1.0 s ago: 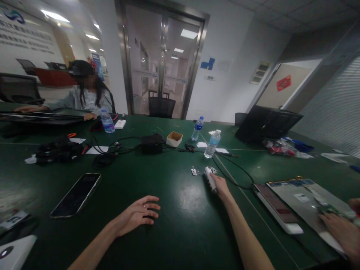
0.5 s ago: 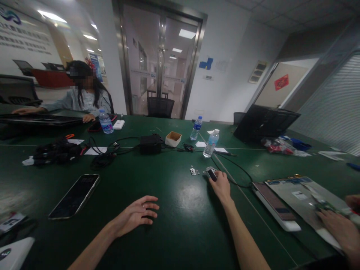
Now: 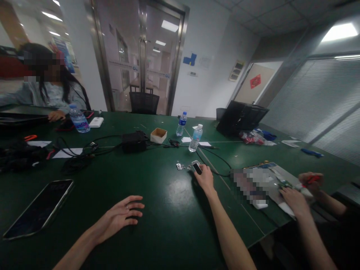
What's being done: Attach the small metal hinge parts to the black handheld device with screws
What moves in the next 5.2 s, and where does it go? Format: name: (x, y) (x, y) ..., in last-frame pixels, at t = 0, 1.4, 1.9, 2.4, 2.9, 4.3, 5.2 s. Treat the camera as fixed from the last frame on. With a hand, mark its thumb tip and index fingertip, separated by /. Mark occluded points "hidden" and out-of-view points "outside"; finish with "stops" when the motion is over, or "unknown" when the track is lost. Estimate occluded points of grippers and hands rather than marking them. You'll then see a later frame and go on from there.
black and white handheld device: (197, 169) (195, 182) (144, 221) (132, 232) (133, 232) (145, 237) (144, 237)
small metal hinge plate: (179, 167) (179, 167) (179, 167) (179, 167) (179, 167) (157, 203) (158, 205)
small metal hinge plate: (197, 164) (197, 164) (197, 164) hidden hidden (167, 207) (167, 207)
left hand: (130, 210)/(141, 199) (128, 209)/(141, 198) (135, 205)/(137, 192) (139, 209)/(144, 201) (138, 210)/(144, 201) (148, 210)/(152, 201) (144, 212)/(146, 211)
right hand: (197, 172)/(199, 168) (197, 189)/(199, 183) (153, 225)/(155, 213) (192, 167)/(197, 160) (188, 164)/(194, 159) (174, 202)/(167, 197) (174, 200)/(170, 198)

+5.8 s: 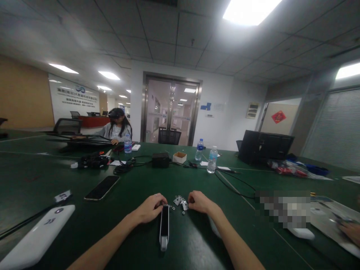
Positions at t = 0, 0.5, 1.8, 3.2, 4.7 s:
right hand: (190, 205)/(189, 204) (189, 207)/(189, 206) (178, 207)/(174, 206) (171, 211)/(168, 206) (188, 201)/(183, 200)

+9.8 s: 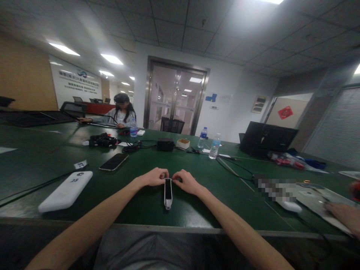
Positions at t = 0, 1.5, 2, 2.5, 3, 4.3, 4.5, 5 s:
small metal hinge plate: hidden (179, 177) (193, 172) hidden hidden (197, 174) stops
small metal hinge plate: hidden (184, 181) hidden hidden hidden (202, 174) stops
right hand: (175, 181)/(173, 180) (184, 179)/(181, 179) (197, 169)/(196, 170) (197, 171)/(196, 170) (190, 178)/(189, 178) (177, 181)/(175, 180) stops

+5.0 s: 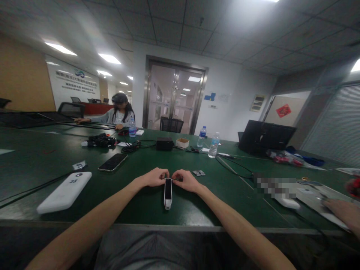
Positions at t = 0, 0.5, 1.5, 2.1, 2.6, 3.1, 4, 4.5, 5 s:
right hand: (175, 181)/(173, 179) (185, 174)/(182, 172) (191, 175)/(188, 174) (188, 181)/(187, 181) (179, 181)/(177, 180) (177, 182)/(176, 181) (174, 182)/(174, 181) (182, 174)/(181, 174) (190, 176)/(187, 176)

